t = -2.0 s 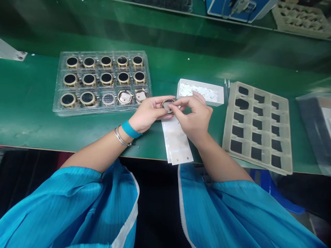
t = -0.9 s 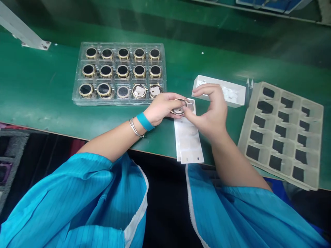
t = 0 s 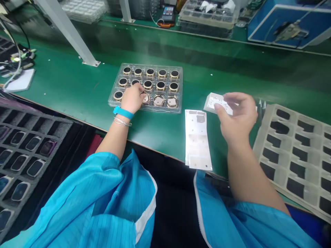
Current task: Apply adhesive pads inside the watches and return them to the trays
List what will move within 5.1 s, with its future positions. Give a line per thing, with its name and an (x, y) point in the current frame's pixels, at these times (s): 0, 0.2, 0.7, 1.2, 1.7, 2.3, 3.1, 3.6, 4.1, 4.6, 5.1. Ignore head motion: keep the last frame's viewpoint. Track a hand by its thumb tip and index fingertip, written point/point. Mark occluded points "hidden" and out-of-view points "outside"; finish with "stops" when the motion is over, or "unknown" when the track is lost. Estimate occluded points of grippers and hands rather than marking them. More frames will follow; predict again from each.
gold round watch case: (132, 96) (132, 96) (132, 96) (132, 96) (132, 96) (132, 97) (128, 89) (183, 82) (193, 107) (196, 108) (196, 108)
gray adhesive pad: hidden hidden hidden hidden (204, 137) (242, 87) (221, 96) (220, 98) (200, 109) (195, 111) (194, 111)
left hand: (144, 95)/(145, 91) (147, 98)/(149, 94) (199, 143)/(203, 128) (197, 143)/(202, 130) (198, 144)/(201, 130) (133, 100)/(132, 93) (127, 90)/(130, 89) (186, 83)/(186, 81) (193, 101)/(199, 101) (192, 110)/(205, 102) (199, 115)/(206, 103)
right hand: (216, 104)/(223, 97) (218, 107)/(219, 106) (208, 135)/(203, 134) (208, 137)/(204, 136) (206, 139)/(206, 140) (237, 93)/(260, 78) (225, 97)/(232, 87) (221, 97)/(226, 89) (203, 104)/(204, 100) (200, 108)/(204, 107) (199, 108)/(202, 110)

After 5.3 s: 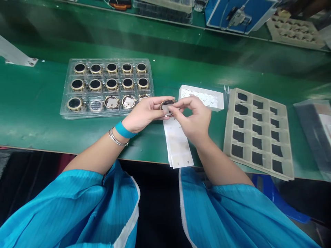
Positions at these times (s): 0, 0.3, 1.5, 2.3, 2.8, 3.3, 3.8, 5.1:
gold round watch case: (167, 108) (167, 108) (166, 109) (166, 112) (167, 114) (94, 91) (89, 97) (94, 105)
gray adhesive pad: (167, 110) (166, 109) (165, 110) hidden hidden (89, 94) hidden (94, 106)
left hand: (173, 114)/(176, 99) (173, 112)/(176, 99) (167, 114)/(173, 101) (167, 111)/(171, 110) (164, 114)/(171, 116) (94, 93)/(92, 80) (98, 97)/(99, 92) (175, 151)/(185, 116)
right hand: (171, 107)/(174, 108) (170, 107)/(174, 109) (168, 106)/(170, 108) (164, 116)/(164, 106) (159, 118)/(161, 105) (167, 106)/(173, 93) (196, 93)/(198, 90) (177, 133)/(174, 131)

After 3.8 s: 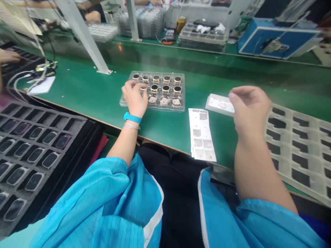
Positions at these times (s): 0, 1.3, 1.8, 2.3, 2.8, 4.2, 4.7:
gold round watch case: (130, 95) (130, 95) (130, 95) (130, 95) (131, 96) (203, 101) (204, 103)
gray adhesive pad: hidden hidden (202, 131) (234, 130) (252, 76) (219, 97) (217, 100)
left hand: (148, 91)/(149, 88) (199, 147)/(213, 118) (202, 146)/(213, 117) (207, 139)/(221, 116) (131, 101)/(129, 96) (204, 104)/(205, 97) (204, 104)/(210, 97)
right hand: (228, 94)/(230, 92) (203, 131)/(200, 129) (202, 130)/(201, 130) (240, 131)/(245, 126) (250, 80)/(247, 81) (225, 92)/(222, 94) (220, 95)/(220, 94)

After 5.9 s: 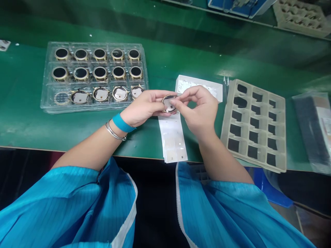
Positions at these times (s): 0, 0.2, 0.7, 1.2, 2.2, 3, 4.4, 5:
gold round watch case: (170, 104) (169, 104) (170, 103) (170, 104) (166, 107) (151, 83) (61, 98) (61, 98)
gold round watch case: (59, 74) (59, 74) (59, 74) (59, 74) (59, 74) (59, 74) (47, 74) (165, 112)
gray adhesive pad: (169, 105) (169, 105) (169, 104) (169, 105) hidden (150, 83) (61, 99) (61, 99)
left hand: (175, 106)/(180, 96) (175, 107)/(180, 95) (174, 111)/(181, 94) (175, 109)/(181, 95) (172, 101)/(173, 100) (156, 85)/(157, 74) (62, 76)/(53, 61) (168, 112)/(170, 100)
right hand: (171, 99)/(180, 100) (172, 98)/(179, 100) (171, 99)/(179, 100) (172, 99)/(179, 101) (166, 106)/(171, 99) (168, 103)/(181, 78) unknown

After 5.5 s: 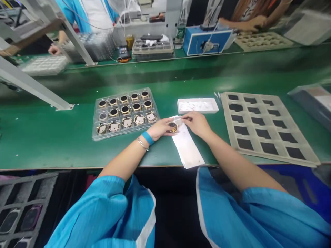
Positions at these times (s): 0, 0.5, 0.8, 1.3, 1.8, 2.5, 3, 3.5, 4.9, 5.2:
gold round watch case: (173, 127) (170, 128) (168, 130) (170, 127) (170, 128) (171, 128) (166, 117) (171, 121) stops
gray adhesive pad: (178, 121) (178, 121) (178, 121) (177, 121) (176, 121) (178, 121) (175, 117) (172, 122) stops
left hand: (174, 129)/(176, 120) (175, 121)/(176, 113) (176, 127)/(176, 116) (173, 130)/(176, 120) (173, 131)/(177, 123) (173, 129)/(173, 124) (168, 117)/(169, 112) (167, 122)/(175, 115) (174, 124)/(177, 115) (172, 125)/(176, 115)

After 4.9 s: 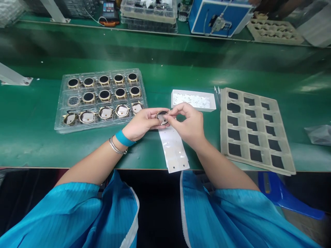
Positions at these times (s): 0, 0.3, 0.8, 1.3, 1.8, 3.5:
left hand: (166, 123)/(172, 111) (164, 122)/(170, 110) (172, 120)/(168, 112) (171, 120)/(165, 116) (163, 114)/(165, 110) (170, 121)/(168, 113)
right hand: (166, 115)/(170, 116) (166, 115)/(170, 116) (166, 112)/(169, 111) (161, 122)/(161, 114) (165, 116)/(170, 98) (259, 192)/(254, 191)

